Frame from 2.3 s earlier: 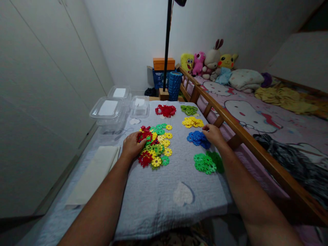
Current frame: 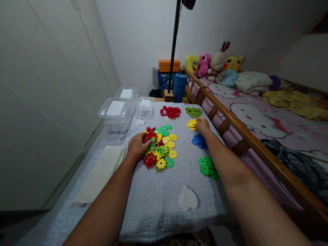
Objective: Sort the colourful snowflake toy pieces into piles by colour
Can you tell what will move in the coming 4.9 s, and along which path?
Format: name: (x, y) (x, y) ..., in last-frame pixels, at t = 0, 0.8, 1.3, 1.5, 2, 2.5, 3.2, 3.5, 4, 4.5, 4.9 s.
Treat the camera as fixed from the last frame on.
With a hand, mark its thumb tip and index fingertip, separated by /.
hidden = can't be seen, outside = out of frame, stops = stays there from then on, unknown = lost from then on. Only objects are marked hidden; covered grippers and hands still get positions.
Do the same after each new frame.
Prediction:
yellow snowflake piece: (173, 137) (173, 137) (181, 128) (192, 122) (193, 122) (193, 123) hidden hidden hidden hidden hidden
yellow snowflake piece: hidden hidden (170, 137) (170, 137) (170, 137) (170, 137) (170, 137) (170, 136) (190, 123) (193, 123) (190, 123)
right hand: (197, 125)/(195, 121) (176, 137)/(175, 134) (183, 129)/(183, 127) (194, 122)/(193, 120) (197, 122)/(194, 121) (196, 124)/(193, 123) (173, 136)/(172, 136) (170, 139)/(171, 136) (193, 124)/(193, 122) (193, 123)/(194, 121) (194, 124)/(191, 122)

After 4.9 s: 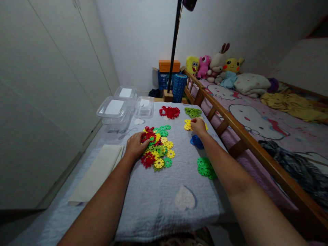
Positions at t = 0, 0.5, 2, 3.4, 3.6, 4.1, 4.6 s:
green snowflake piece: (168, 127) (167, 127) (214, 154) (213, 159) (213, 159) hidden hidden
left hand: (148, 140)/(146, 134) (148, 140)/(146, 134) (153, 142)/(151, 134) (151, 140)/(148, 135) (152, 141)/(149, 135) (154, 140)/(154, 136) (150, 128)/(151, 128)
right hand: (193, 125)/(190, 123) (170, 132)/(168, 129) (214, 154)/(210, 150) (228, 167)/(227, 165) (232, 165)/(231, 164) (174, 147)/(170, 145) (170, 146)/(167, 142)

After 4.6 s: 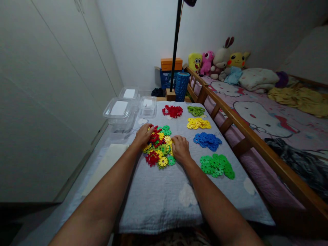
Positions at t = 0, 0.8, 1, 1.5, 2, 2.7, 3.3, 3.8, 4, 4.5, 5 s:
yellow snowflake piece: hidden hidden (175, 142) (176, 138) (201, 121) (204, 121) (207, 121) (208, 122) hidden hidden hidden
left hand: (153, 127)/(154, 128) (168, 134)/(170, 131) (168, 137)/(171, 136) (166, 165)/(165, 140) (167, 169)/(165, 146) (158, 152)/(157, 144) (154, 148)/(154, 142) (153, 147)/(152, 141) (152, 146)/(150, 140) (152, 146)/(150, 139) (154, 147)/(151, 139)
right hand: (173, 144)/(171, 141) (176, 142)/(173, 139) (177, 141)/(175, 139) (179, 138)/(180, 138) (201, 122)/(201, 120) unknown

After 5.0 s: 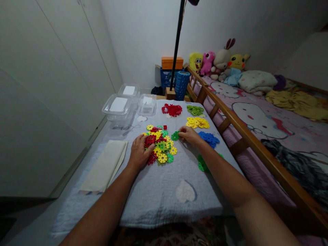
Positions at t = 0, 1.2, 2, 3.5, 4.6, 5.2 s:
green snowflake piece: (176, 135) (216, 157) hidden hidden hidden hidden
green snowflake piece: (174, 138) (175, 138) (175, 138) (215, 157) hidden hidden
left hand: (153, 145)/(150, 137) (153, 146)/(150, 138) (153, 146)/(150, 138) (152, 147)/(148, 137) (151, 145)/(148, 137) (157, 152)/(151, 138)
right hand: (178, 135)/(179, 133) (219, 160)/(218, 160) (185, 141)/(181, 140) (216, 157)/(215, 157) (164, 149)/(163, 142) (169, 146)/(170, 144)

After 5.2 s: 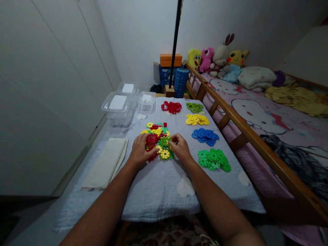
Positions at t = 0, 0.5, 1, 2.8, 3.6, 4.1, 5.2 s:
lime green toy piece: (165, 142) (172, 133) (190, 117) (196, 106) (194, 106) (194, 106) hidden
red toothed toy piece: hidden hidden hidden (158, 136) (158, 136) (160, 137) (174, 110)
left hand: (157, 148)/(151, 135) (163, 158)/(157, 136) (165, 140)/(159, 127) (150, 126)/(150, 125) stops
right hand: (169, 143)/(171, 141) (176, 134)/(180, 133) (190, 118)/(194, 118) (198, 108)/(198, 108) (165, 130)/(163, 129) (162, 136)/(162, 134) (174, 109)/(176, 107)

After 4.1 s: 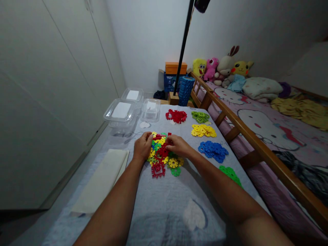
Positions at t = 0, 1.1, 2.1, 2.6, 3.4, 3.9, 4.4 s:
red toothed toy piece: (164, 150) (180, 119) hidden hidden hidden hidden hidden
small red square piece: (170, 135) (170, 135) (177, 122) (177, 115) hidden hidden hidden
right hand: (167, 148)/(167, 146) (180, 118)/(182, 116) (175, 125)/(174, 123) (177, 118)/(176, 114) (174, 126)/(173, 123) (164, 138)/(163, 137) (168, 134)/(168, 134)

